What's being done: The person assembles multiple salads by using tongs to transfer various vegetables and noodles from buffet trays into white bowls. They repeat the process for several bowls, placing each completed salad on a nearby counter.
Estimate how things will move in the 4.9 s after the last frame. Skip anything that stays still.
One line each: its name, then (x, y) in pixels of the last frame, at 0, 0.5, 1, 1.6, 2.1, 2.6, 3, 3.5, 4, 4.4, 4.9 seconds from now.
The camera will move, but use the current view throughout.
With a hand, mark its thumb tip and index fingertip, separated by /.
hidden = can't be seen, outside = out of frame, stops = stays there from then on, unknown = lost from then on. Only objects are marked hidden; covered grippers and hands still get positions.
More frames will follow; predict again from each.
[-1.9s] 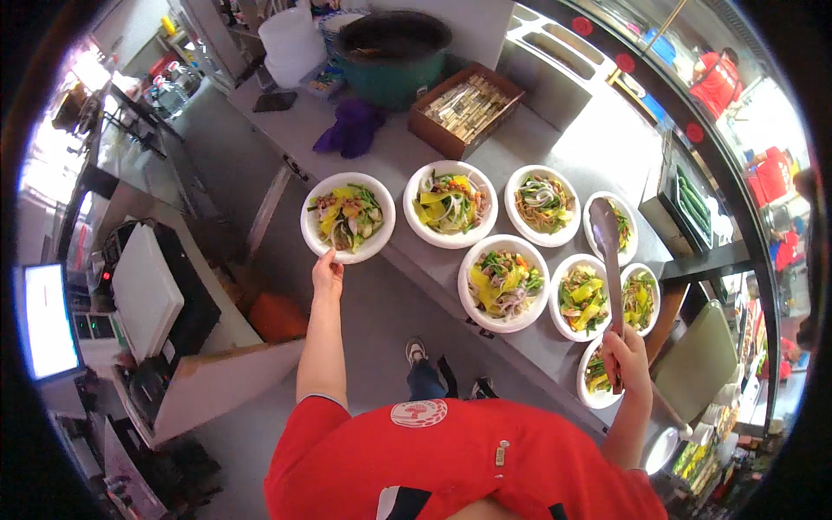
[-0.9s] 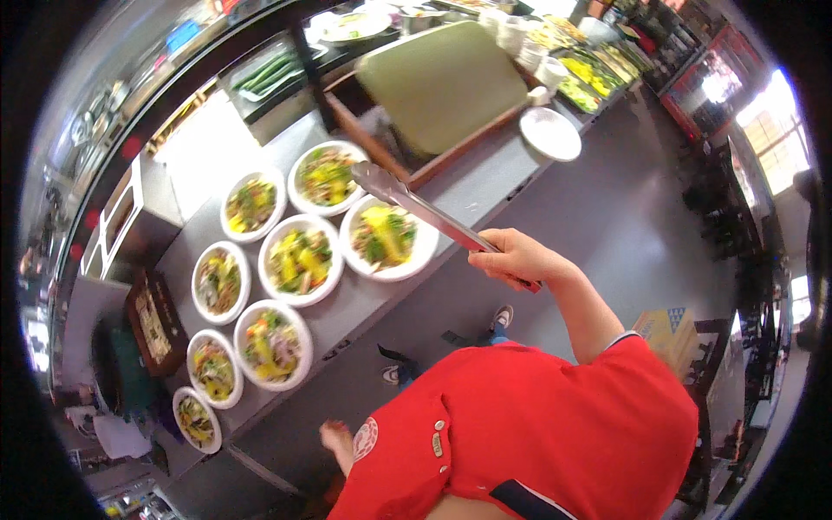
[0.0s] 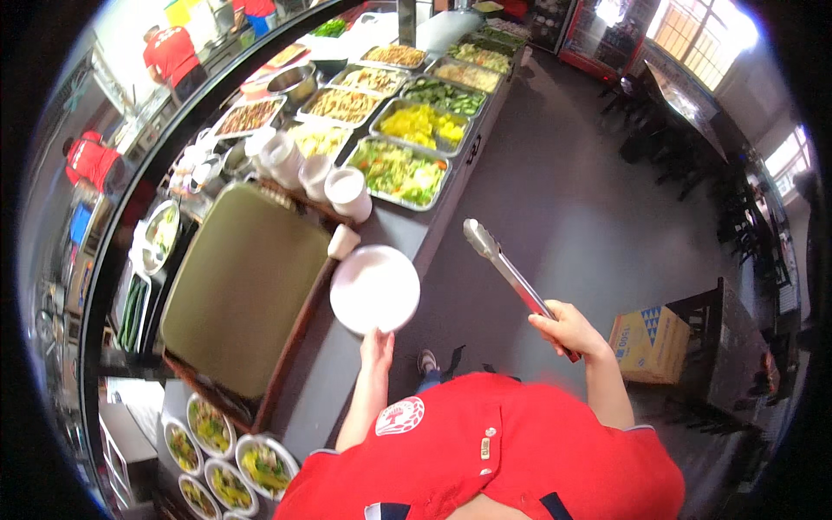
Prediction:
metal tongs with red grips: (519, 286) (513, 193) (595, 143) (621, 102) (625, 85) (616, 54) (613, 48) (603, 35) (590, 35) stops
white bowl: (374, 290) (382, 289) (503, 160) (549, 67) (563, 50) (566, 36) (565, 33) (557, 32) (532, 36) (527, 31) (537, 31)
left hand: (372, 324)/(375, 321) (370, 338)/(367, 335) (468, 209)/(467, 211) (523, 85)/(522, 87) (543, 57)/(542, 59) (551, 43)/(551, 44) (552, 39)/(552, 40) (550, 42)/(549, 43) (527, 46)/(526, 48) (523, 38)/(520, 40) (532, 39)/(530, 41)
right hand: (531, 318)/(539, 325) (530, 215)/(534, 223) (604, 159)/(609, 167) (625, 115)/(629, 121) (628, 92)/(629, 96) (616, 58)/(617, 61) (613, 51)/(614, 53) (606, 37)/(607, 39) (593, 34)/(594, 36) (591, 37)/(592, 38) (597, 40)/(598, 42)

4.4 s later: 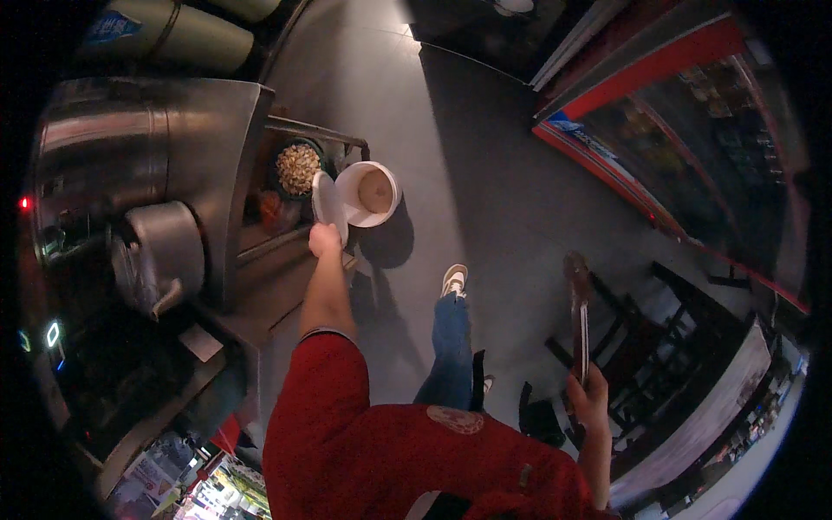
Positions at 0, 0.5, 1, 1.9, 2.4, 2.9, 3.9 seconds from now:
metal tongs with red grips: (580, 328) (599, 338) (429, 458) (316, 507) (334, 511) (336, 499) (350, 506)
white bowl: (329, 211) (346, 235) (405, 406) (346, 503) (309, 512) (311, 508) (335, 514)
red plastic basket: (204, 418) (204, 418) (204, 418) (204, 418) (204, 418) (197, 395) (211, 481)
left hand: (330, 227)/(324, 228) (343, 263)/(345, 257) (415, 429)/(415, 418) (370, 512)/(367, 505) (332, 519)/(327, 512) (332, 517)/(329, 509) (350, 518)/(349, 513)
right hand: (567, 379)/(571, 379) (590, 380)/(594, 374) (483, 463)/(487, 447) (333, 512)/(335, 506) (333, 516)/(336, 508) (227, 386)/(237, 376) (209, 484)/(210, 479)

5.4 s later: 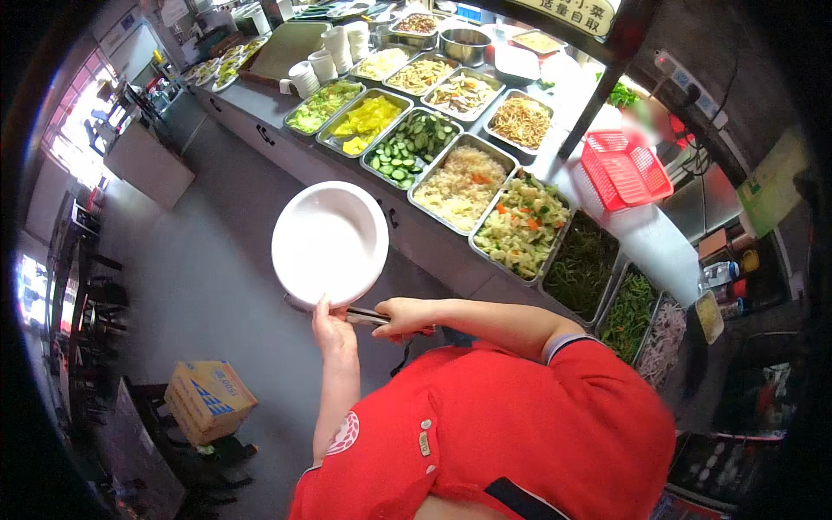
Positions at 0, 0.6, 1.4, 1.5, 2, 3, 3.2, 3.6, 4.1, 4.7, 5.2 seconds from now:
metal tongs with red grips: (358, 315) (355, 139) (366, 85) (359, 95) (337, 124) (323, 101) (315, 110) (325, 118) (334, 130) (523, 233) (521, 236)
white bowl: (329, 244) (267, 183) (277, 142) (277, 142) (276, 138) (305, 124) (315, 116) (323, 118) (340, 130) (379, 142) (399, 151)
portion of lettuce salad: hidden hidden hidden hidden (333, 104) (322, 81) (313, 116) (322, 117) (338, 129) (378, 140) (399, 150)
left hand: (322, 295)/(324, 289) (250, 218)/(256, 215) (250, 159)/(257, 158) (250, 157)/(256, 156) (250, 153)/(257, 153) (280, 138)/(284, 140) (290, 130)/(293, 132) (295, 129)/(299, 132) (309, 131)/(313, 133) (339, 141)/(346, 145) (358, 150)/(365, 154)
right hand: (373, 335)/(382, 323) (360, 158)/(374, 166) (358, 99)/(382, 99) (351, 107)/(377, 106) (333, 138)/(347, 134) (310, 114)/(328, 117) (302, 120)/(319, 126) (311, 133)/(324, 136) (319, 148)/(333, 152) (488, 238)/(516, 268) (500, 246)/(514, 264)

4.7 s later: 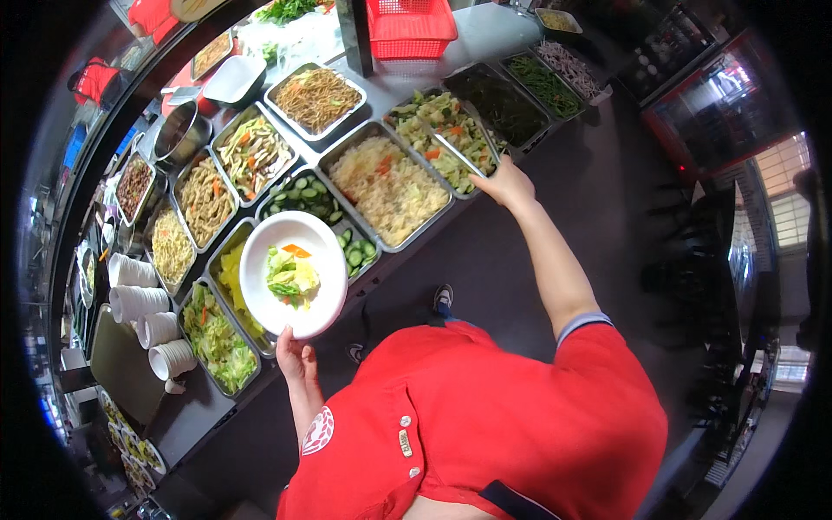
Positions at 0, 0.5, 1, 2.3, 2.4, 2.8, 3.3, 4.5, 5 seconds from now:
metal tongs with red grips: (472, 146) (456, 150) (469, 155) (490, 143) (490, 142) (443, 144) (495, 122) (497, 133) (499, 117)
white bowl: (294, 274) (317, 251) (351, 194) (376, 177) (379, 176) (400, 163) (383, 168) (402, 207) (418, 183)
portion of lettuce salad: (291, 274) (315, 251) (348, 194) (374, 177) (377, 175) (397, 166) (379, 167) (397, 206) (413, 182)
portion of cauliflower and broccoli: hidden hidden hidden hidden hidden hidden hidden (458, 124) (447, 103)
left hand: (283, 326)/(288, 317) (307, 302)/(310, 295) (330, 238)/(330, 236) (354, 214)/(355, 211) (360, 211)/(359, 209) (379, 200)/(379, 197) (365, 210)/(363, 205) (409, 253)/(402, 249) (419, 225)/(412, 221)
right hand: (470, 181)/(498, 166) (464, 172)/(477, 166) (475, 173)/(482, 175) (500, 167)/(506, 172) (501, 166)/(506, 171) (470, 176)/(479, 171) (509, 157)/(522, 151) (520, 148)/(519, 140) (528, 138)/(523, 136)

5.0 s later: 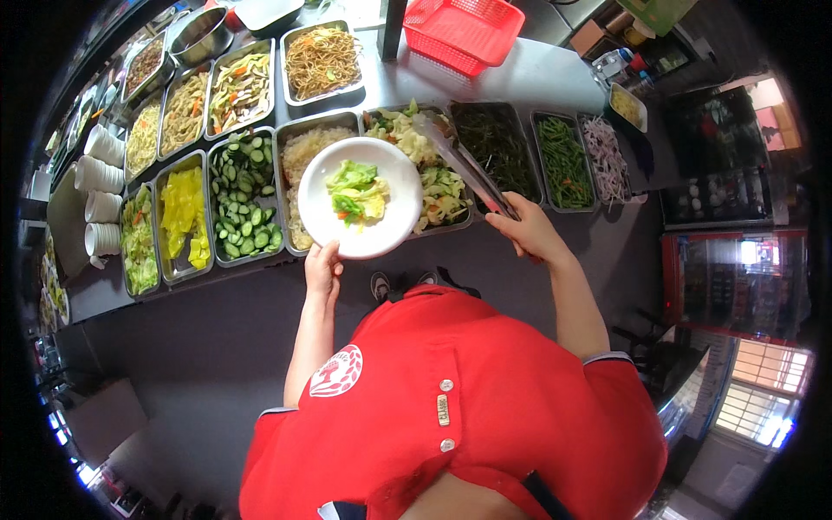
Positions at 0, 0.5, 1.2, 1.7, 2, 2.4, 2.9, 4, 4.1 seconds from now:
metal tongs with red grips: (474, 177) (463, 194) (539, 194) (551, 166) (552, 186) (566, 166) (574, 140) (645, 116) (647, 119)
white bowl: (360, 198) (395, 176) (375, 199) (400, 224) (405, 217) (414, 209) (435, 196) (470, 178) (473, 177)
portion of lettuce salad: (356, 194) (389, 187) (372, 209) (396, 235) (402, 228) (410, 220) (431, 205) (468, 186) (472, 185)
portion of cauliflower and broccoli: (424, 131) (389, 159) (368, 183) (391, 210) (397, 202) (405, 195) (428, 180) (464, 163) (467, 160)
bunch of seaweed strips: hidden hidden hidden (506, 159) (510, 185) (517, 162) (513, 124) (571, 48) (573, 51)
left hand: (335, 240)/(334, 231) (365, 217)/(362, 211) (364, 254)/(360, 244) (394, 280)/(388, 271) (395, 270)/(388, 262) (399, 259)/(393, 253) (415, 238)/(412, 234) (442, 216)/(441, 212) (447, 211)/(445, 208)
right hand: (488, 218)/(492, 210) (479, 231)/(488, 220) (560, 215)/(563, 201) (572, 187)/(572, 179) (574, 199)/(573, 186) (592, 185)/(590, 176) (600, 164)/(598, 156) (670, 170)/(663, 149) (670, 175)/(663, 156)

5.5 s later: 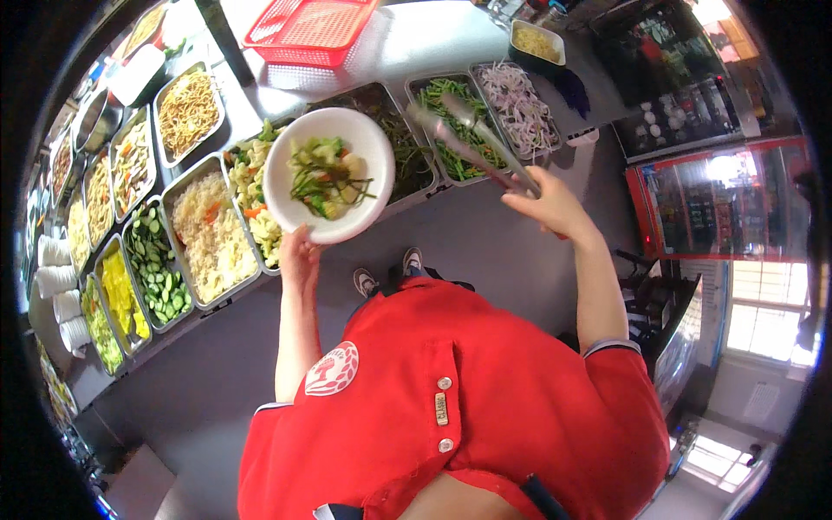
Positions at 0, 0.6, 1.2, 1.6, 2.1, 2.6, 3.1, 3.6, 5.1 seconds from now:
metal tongs with red grips: (481, 149) (429, 159) (462, 127) (477, 137) (546, 148) (537, 131) (564, 117) (575, 108) (572, 138)
white bowl: (329, 175) (279, 211) (331, 177) (380, 150) (401, 156) (407, 162) (445, 140) (477, 124) (390, 161)
portion of lettuce salad: (322, 188) (276, 226) (324, 191) (374, 169) (395, 169) (402, 175) (440, 153) (474, 136) (391, 181)
portion of cauliflower and broccoli: (322, 155) (269, 193) (324, 156) (372, 129) (395, 137) (401, 142) (441, 120) (472, 105) hidden
bunch of seaweed strips: (330, 185) (281, 216) (333, 183) (381, 161) (401, 167) (408, 171) (447, 148) (478, 129) (394, 172)
small bunch of seaweed strips: hidden (369, 136) (370, 96) (376, 140) (396, 154) (402, 158) (442, 136) (476, 116) hidden
bunch of sliced red onion: hidden hidden hidden hidden hidden (515, 108) (535, 88) (538, 71) (381, 160)
left hand: (299, 226)/(300, 220) (264, 262)/(264, 262) (307, 220)/(307, 217) (350, 195)/(352, 190) (381, 207)/(379, 204) (391, 210)/(387, 207) (421, 177)/(418, 170) (453, 151)/(453, 150) (388, 217)/(381, 208)
right hand: (503, 202)/(516, 181) (456, 186)/(462, 180) (514, 178)/(511, 168) (519, 183)/(520, 165) (556, 179)/(568, 170) (547, 154)/(550, 151) (574, 141)/(574, 139) (592, 141)/(588, 135) (596, 149)/(586, 131)

